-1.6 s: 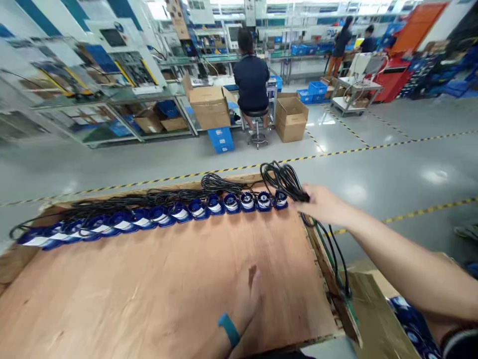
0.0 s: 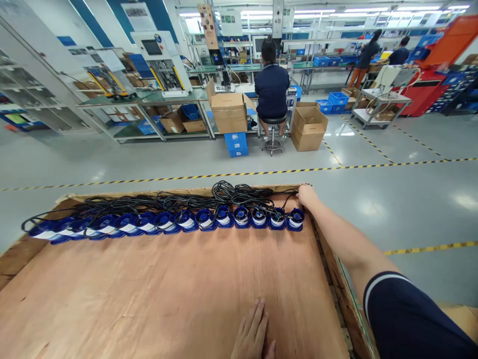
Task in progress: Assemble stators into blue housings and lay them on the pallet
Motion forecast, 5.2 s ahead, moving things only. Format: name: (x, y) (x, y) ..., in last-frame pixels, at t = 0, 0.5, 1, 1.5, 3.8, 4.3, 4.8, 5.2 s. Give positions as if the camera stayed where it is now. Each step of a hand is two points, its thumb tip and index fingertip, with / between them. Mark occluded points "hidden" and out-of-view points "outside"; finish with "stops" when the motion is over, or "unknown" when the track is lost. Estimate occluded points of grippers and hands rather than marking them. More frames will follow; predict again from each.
left hand: (265, 336)/(268, 314) (266, 342)/(269, 316) outside/(173, 349) outside/(42, 344) unknown
right hand: (292, 194)/(295, 188) (278, 223)/(279, 210) (240, 238)/(237, 217) (195, 242)/(199, 217) unknown

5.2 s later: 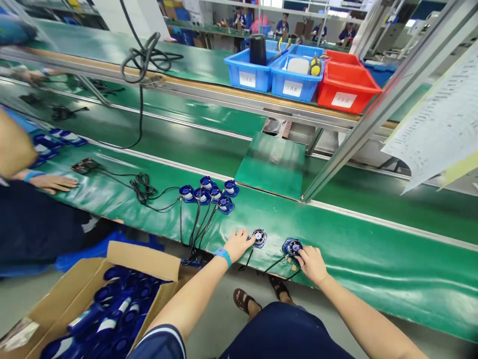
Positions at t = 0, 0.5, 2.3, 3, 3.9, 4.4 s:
pair of blue housings with cords: (254, 237) (266, 250) hidden hidden hidden hidden
pair of blue housings with cords: (293, 247) (308, 262) hidden hidden hidden hidden
left hand: (245, 242)/(255, 238) (265, 261)/(266, 258) unknown
right hand: (297, 255)/(298, 256) (318, 269)/(321, 271) unknown

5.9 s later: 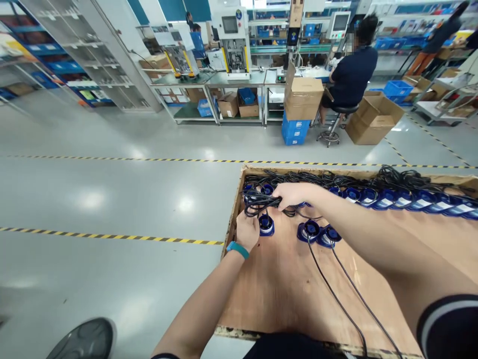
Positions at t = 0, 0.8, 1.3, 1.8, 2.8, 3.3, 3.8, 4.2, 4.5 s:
pair of blue housings with cords: (319, 233) (319, 233) (319, 233) (319, 233) (327, 236) (329, 236) (303, 239) (301, 237) (293, 234)
bundle of black cords: (261, 201) (263, 211) (258, 211) (254, 209) (261, 209) stops
bundle of black cords: outside outside outside outside outside outside (379, 272) (387, 201) (280, 200)
left hand: (255, 215)/(258, 207) (261, 226)/(254, 209) (261, 229)/(253, 209) (263, 232)/(254, 208) (353, 262)/(369, 252) (350, 254)/(353, 251) (315, 251)/(322, 245) (321, 267)/(324, 242) (332, 254)/(328, 231)
right hand: (281, 209)/(280, 207) (265, 210)/(262, 205) (265, 208)/(262, 210) (266, 206)/(258, 208) outside outside unknown

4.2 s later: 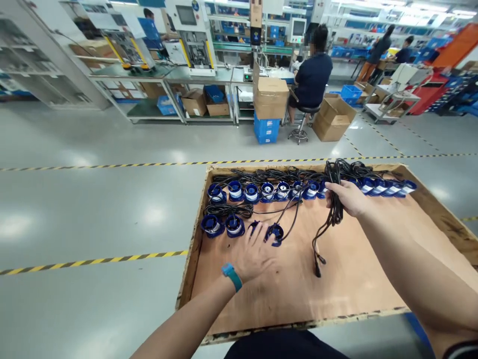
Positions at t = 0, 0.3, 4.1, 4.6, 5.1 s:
pair of blue housings with cords: (268, 232) (260, 225) hidden hidden hidden
bundle of black cords: (335, 189) (246, 195) hidden hidden hidden
left hand: (275, 258)/(275, 233) (286, 243)/(283, 223) unknown
right hand: (323, 182)/(329, 188) (255, 203)/(256, 196) unknown

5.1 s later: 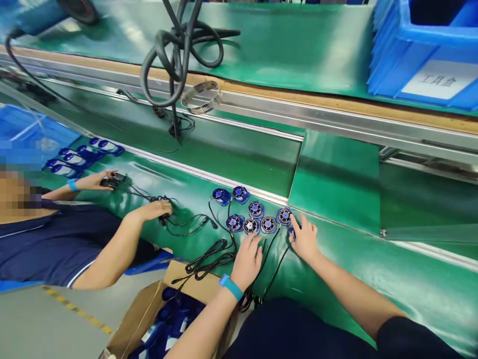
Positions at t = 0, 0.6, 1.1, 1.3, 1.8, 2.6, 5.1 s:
pair of blue housings with cords: (288, 221) (300, 232) (323, 252) (323, 253) (318, 253) (308, 238) hidden
left hand: (256, 247)/(261, 236) (260, 213)/(260, 198) (249, 226)/(256, 212) (248, 235)/(249, 223) (230, 217)/(230, 207) (234, 194)/(235, 192) unknown
right hand: (293, 233)/(291, 216) (304, 241)/(303, 239) (325, 263)/(325, 266) (325, 264)/(325, 266) (321, 265)/(321, 264) (312, 252)/(312, 250) unknown

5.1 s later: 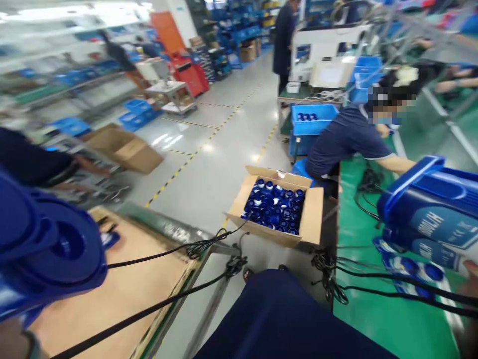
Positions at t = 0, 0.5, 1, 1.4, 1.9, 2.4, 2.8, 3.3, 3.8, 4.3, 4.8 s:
pair of blue housings with cords: hidden hidden outside outside (49, 329) (55, 327) stops

